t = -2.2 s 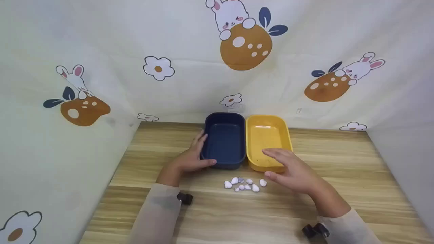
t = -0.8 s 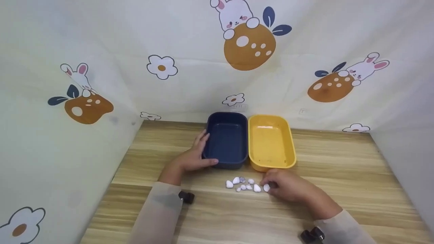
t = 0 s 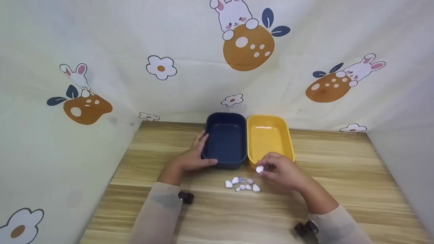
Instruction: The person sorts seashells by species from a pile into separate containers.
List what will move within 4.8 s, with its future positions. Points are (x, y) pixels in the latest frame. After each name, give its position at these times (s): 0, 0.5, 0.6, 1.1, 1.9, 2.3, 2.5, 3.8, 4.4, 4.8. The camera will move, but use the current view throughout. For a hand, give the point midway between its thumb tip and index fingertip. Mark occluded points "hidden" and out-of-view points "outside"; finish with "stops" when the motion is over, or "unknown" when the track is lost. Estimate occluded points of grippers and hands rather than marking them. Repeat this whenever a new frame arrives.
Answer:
white oval seashell: (260, 169) (248, 154) (244, 152) (234, 146) (233, 154) (232, 157) stops
right hand: (255, 173) (243, 158) (240, 156) (230, 149) (229, 148) (229, 149) (230, 152) (251, 179) (252, 190) (253, 193)

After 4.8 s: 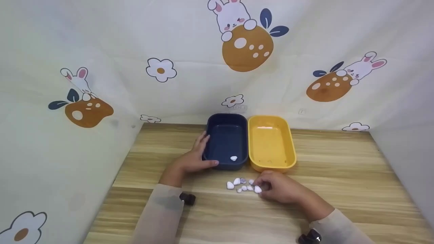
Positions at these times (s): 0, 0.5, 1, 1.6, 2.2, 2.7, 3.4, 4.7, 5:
white triangular seashell: (258, 190) (257, 189) (252, 187) (241, 160) (230, 148) (231, 147) (229, 163) stops
right hand: (255, 194) (255, 194) (250, 191) (237, 165) (227, 152) (227, 151) (227, 152) (248, 182) (247, 188)

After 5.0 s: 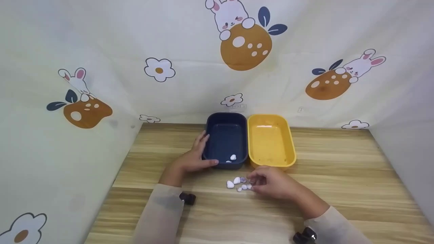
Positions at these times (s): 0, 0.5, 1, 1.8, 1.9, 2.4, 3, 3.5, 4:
small white seashell: (250, 186) (250, 186) (251, 188) (250, 187) (251, 186) (259, 170) (277, 153) hidden hidden
right hand: (247, 187) (247, 192) (247, 192) (248, 190) (248, 189) (256, 173) (273, 156) (272, 157) (266, 161)

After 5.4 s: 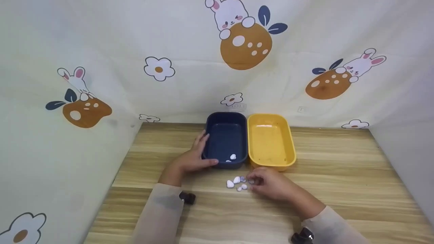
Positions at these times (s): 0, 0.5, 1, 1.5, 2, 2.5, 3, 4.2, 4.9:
round pinkish-white seashell: (252, 181) (252, 186) (252, 186) (254, 180) (263, 167) (277, 154) (280, 151) hidden (274, 160)
right hand: (246, 187) (249, 189) (249, 189) (251, 185) (260, 171) (273, 157) (276, 154) (238, 167) (237, 187)

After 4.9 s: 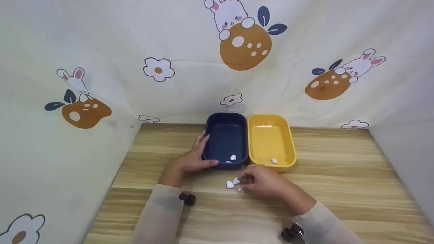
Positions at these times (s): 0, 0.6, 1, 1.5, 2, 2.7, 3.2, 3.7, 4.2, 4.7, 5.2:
small round white seashell: (244, 187) (244, 188) (244, 188) (247, 175) (265, 155) (274, 149) (268, 162) stops
right hand: (237, 188) (242, 191) (242, 191) (244, 179) (261, 160) (270, 153) (269, 153) (260, 159) (246, 171) (240, 182) (238, 186)

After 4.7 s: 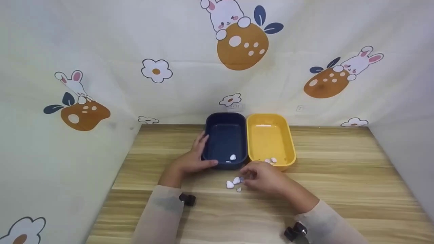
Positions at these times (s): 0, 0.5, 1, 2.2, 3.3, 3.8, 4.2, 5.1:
grey-purple seashell: (242, 180) (242, 180) (243, 186) (247, 173) (267, 152) (268, 159) stops
right hand: (239, 182) (238, 185) (242, 189) (243, 175) (264, 155) (267, 152) (263, 155) (238, 181)

